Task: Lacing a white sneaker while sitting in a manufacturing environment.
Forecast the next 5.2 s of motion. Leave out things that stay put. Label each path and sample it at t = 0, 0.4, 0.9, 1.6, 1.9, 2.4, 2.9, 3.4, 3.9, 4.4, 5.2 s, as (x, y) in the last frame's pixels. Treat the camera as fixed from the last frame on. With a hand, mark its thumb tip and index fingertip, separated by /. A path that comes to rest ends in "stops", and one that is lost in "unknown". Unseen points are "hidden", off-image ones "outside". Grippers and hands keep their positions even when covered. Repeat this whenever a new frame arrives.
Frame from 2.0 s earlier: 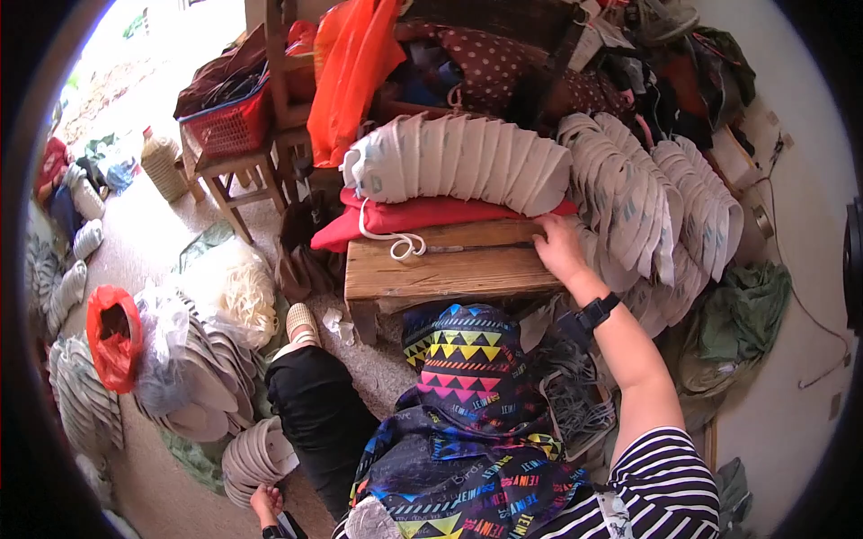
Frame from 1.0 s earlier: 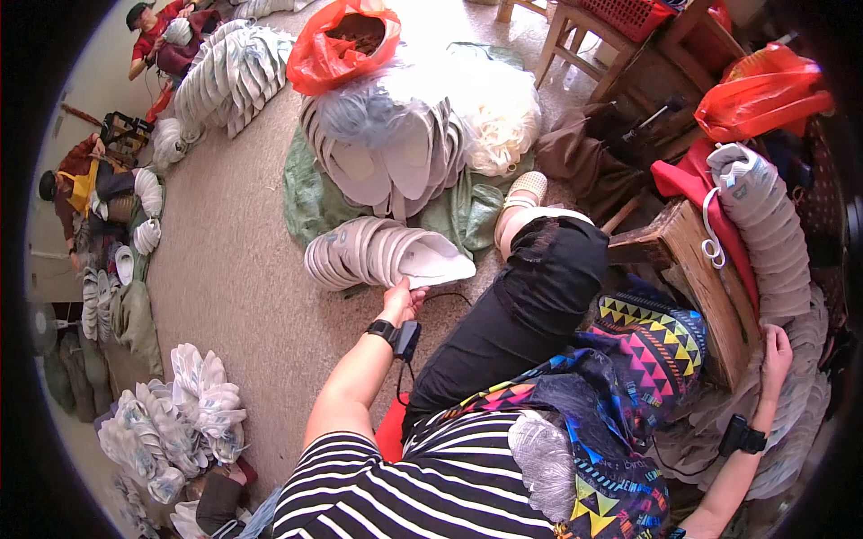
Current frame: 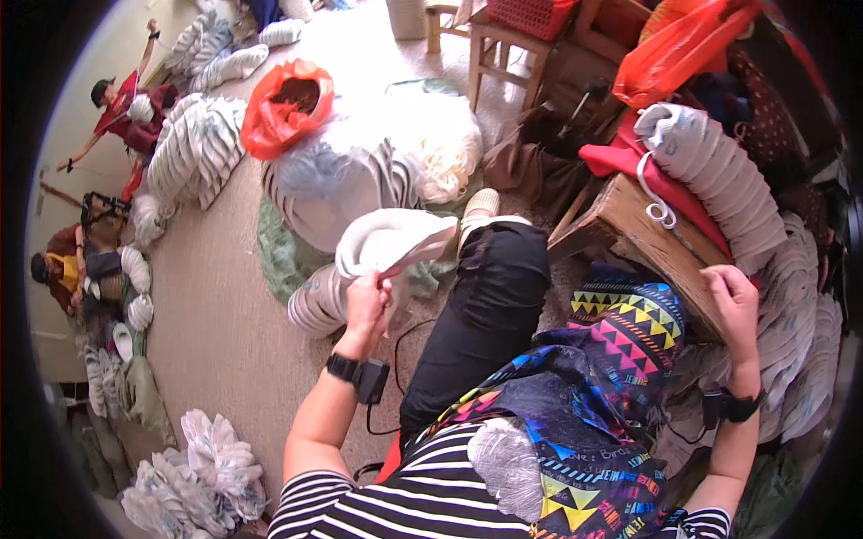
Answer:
white sneaker upper: (394, 241) (519, 149) (653, 337) (675, 350) (675, 357) (649, 356) (639, 341) (636, 340) (641, 344) (641, 344) (650, 343)
gray-blue shoelace: hidden hidden hidden hidden hidden hidden hidden hidden (676, 377) (662, 386) (648, 362)
left hand: (379, 268)/(398, 271) (465, 250)/(464, 252) (609, 301)/(605, 294) (642, 323)/(652, 274) (665, 335)/(669, 276) (653, 323)/(652, 280) (642, 304)/(639, 267) (632, 306)/(634, 268) (676, 386)/(705, 347) (626, 370)/(612, 381) (637, 356)/(642, 351)
right hand: (713, 275)/(708, 277) (558, 293)/(567, 236) (624, 328)/(624, 310) (690, 358)/(678, 349) (690, 348)/(690, 345) (672, 321)/(681, 308) (632, 427)/(628, 427) (628, 411)/(634, 409) (675, 390)/(671, 387) (696, 403)/(696, 407) (656, 368)/(658, 364)

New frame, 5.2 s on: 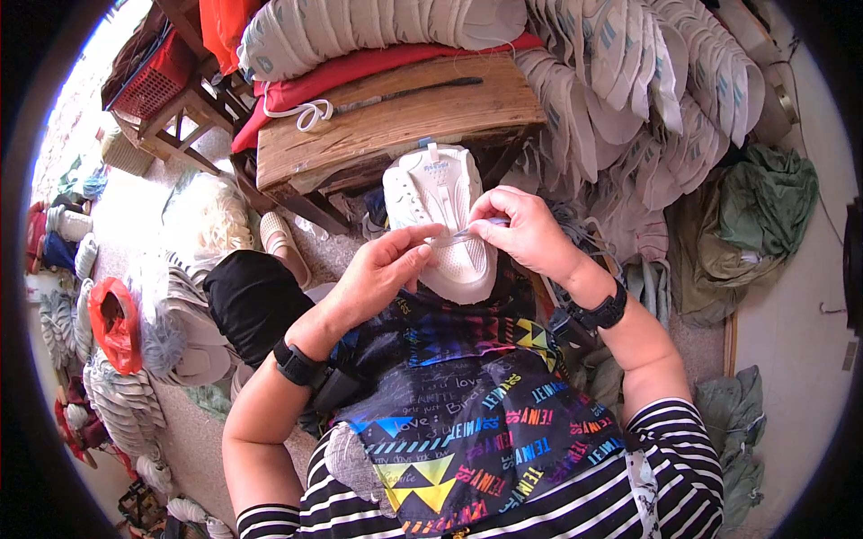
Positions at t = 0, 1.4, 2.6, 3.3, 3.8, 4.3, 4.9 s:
gray-blue shoelace: (456, 237) (451, 234) (395, 242) (427, 237) (444, 234) stops
left hand: (427, 250)/(441, 232) (425, 243)/(442, 229) (133, 371)/(133, 364) (133, 378)/(135, 369) (378, 219)/(386, 215) (424, 234)/(418, 241) (423, 242)/(417, 249)
right hand: (475, 232)/(475, 224) (469, 227)/(479, 222) (526, 257)/(527, 248) (667, 297)/(668, 305) (537, 216)/(534, 213) (474, 230)/(485, 234) (471, 227)/(467, 208)

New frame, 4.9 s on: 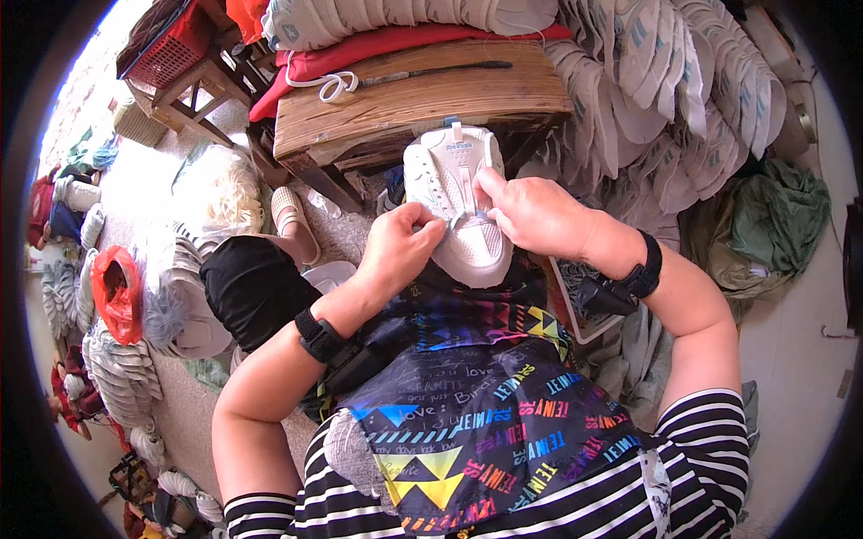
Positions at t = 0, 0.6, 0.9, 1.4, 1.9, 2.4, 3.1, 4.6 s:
white sneaker upper: (458, 202) (471, 204) (473, 203) (475, 208) (467, 205) (472, 204) (469, 206) (463, 195)
gray-blue shoelace: (465, 217) (464, 223) (465, 217) (465, 210) (458, 207) (468, 214) (471, 209) (555, 205)
left hand: (442, 223)/(435, 230) (438, 226)/(454, 194) (430, 241)/(445, 210) (436, 239)/(434, 218) (436, 213)/(432, 211) (464, 177)/(463, 175) (464, 176)/(466, 171) (505, 250)/(505, 283)
right hand: (493, 212)/(490, 192) (504, 213)/(486, 192) (500, 218)/(482, 192) (493, 219)/(482, 193) (492, 220)/(479, 191) (502, 225)/(495, 198) (481, 182)/(485, 186) unknown

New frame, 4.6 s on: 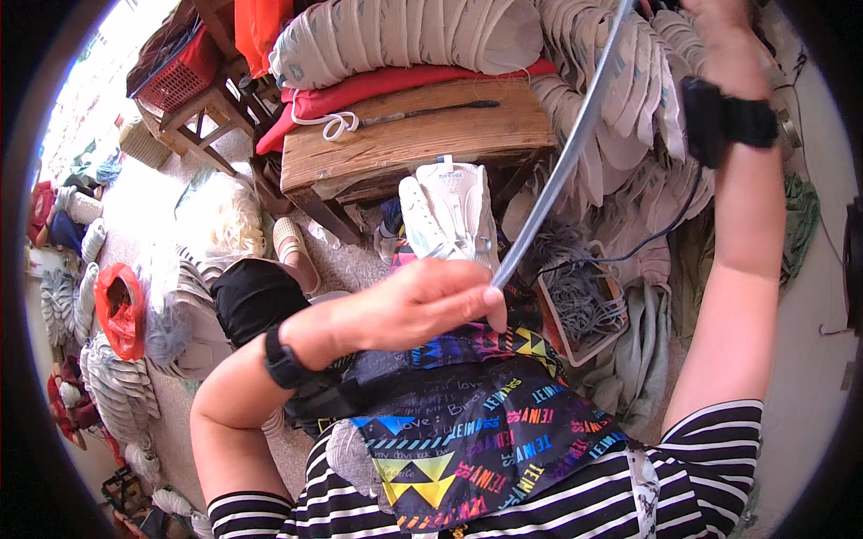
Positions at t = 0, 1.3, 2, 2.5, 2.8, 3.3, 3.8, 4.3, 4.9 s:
gray-blue shoelace: (526, 236) (439, 250) (450, 248) (437, 178) (432, 169) (424, 220) (455, 239) stops
left hand: (484, 278)/(487, 307) (404, 250)/(404, 246) (388, 234)/(411, 243) (315, 23)/(318, 77) outside/(353, 31) (215, 136)/(242, 123) (134, 264)/(135, 249) (272, 221)/(279, 209) (404, 229)/(415, 234)
right hand: outside (512, 266)/(516, 265) (533, 245)/(530, 250) (484, 343)/(479, 321) (475, 326)/(474, 305) (523, 116)/(490, 119) (748, 84)/(739, 75) (620, 163)/(611, 150) (493, 231)/(496, 232)

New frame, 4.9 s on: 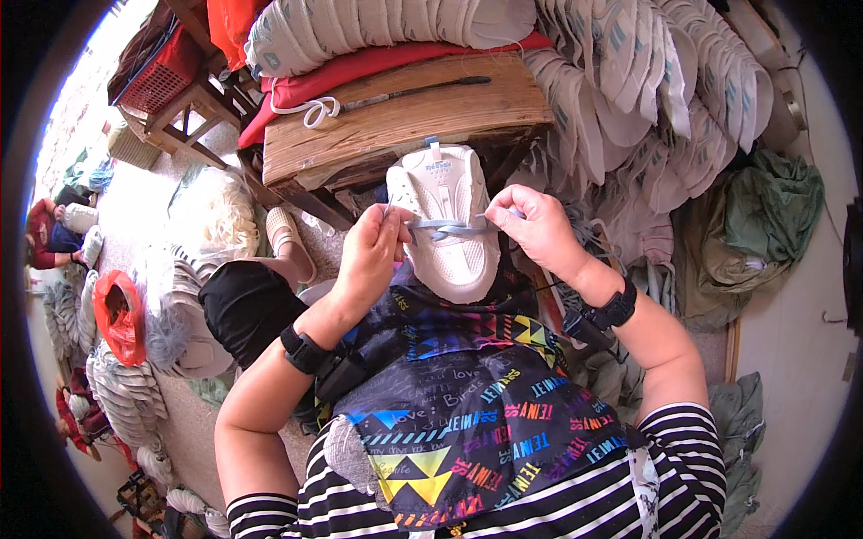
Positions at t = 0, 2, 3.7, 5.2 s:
white sneaker upper: (446, 221) (447, 227) (450, 205) (456, 257)
gray-blue shoelace: (449, 228) (453, 230) (541, 212) (478, 66)
left hand: (396, 214)/(408, 219) (423, 235)/(414, 230) (475, 249)/(477, 275) (496, 118)/(517, 130)
right hand: (490, 214)/(494, 214) (463, 216)/(472, 205) outside (461, 218)/(479, 214)

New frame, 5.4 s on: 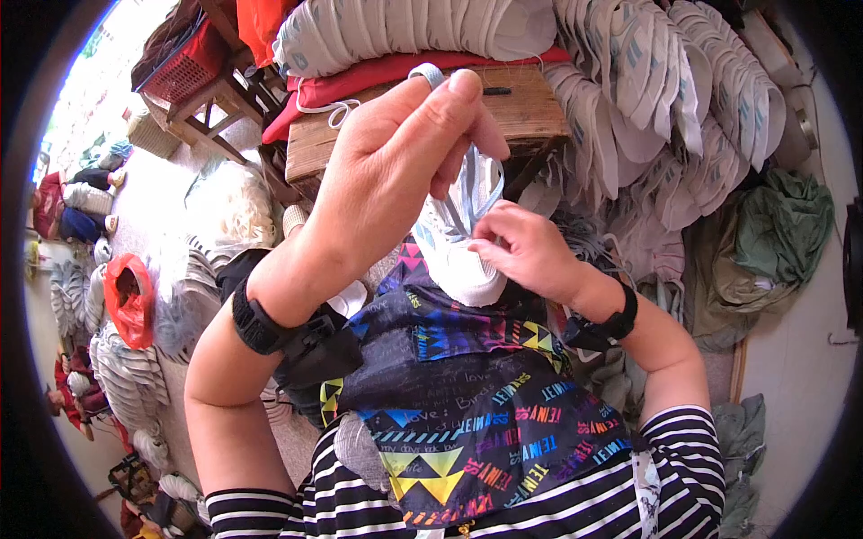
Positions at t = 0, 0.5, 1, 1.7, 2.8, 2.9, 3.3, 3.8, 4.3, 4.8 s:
white sneaker upper: (456, 232) (452, 235) (457, 236) (457, 230) (463, 229) (463, 229) (463, 229) (463, 229) (458, 229) (416, 229)
gray-blue shoelace: (467, 202) (443, 203) (453, 225) (429, 200) (466, 223) (470, 222) (468, 227) (467, 231) (464, 232) hidden
left hand: (464, 72)/(490, 152) (419, 69)/(459, 117) (480, 83)/(505, 138) (275, 24)/(335, 13) (145, 248)/(149, 236) (134, 255)/(139, 241) (206, 209)/(212, 192) (425, 215)/(425, 216) (429, 232)/(424, 236) (398, 227)/(388, 216)
right hand: (478, 241)/(484, 232) (463, 229)/(463, 218) (449, 250)/(462, 244) (450, 194)/(442, 197) (742, 119)/(735, 110) (781, 146)/(773, 133) (719, 183)/(715, 165) (498, 214)/(500, 213) (496, 217)/(489, 198) (417, 206)/(414, 189)

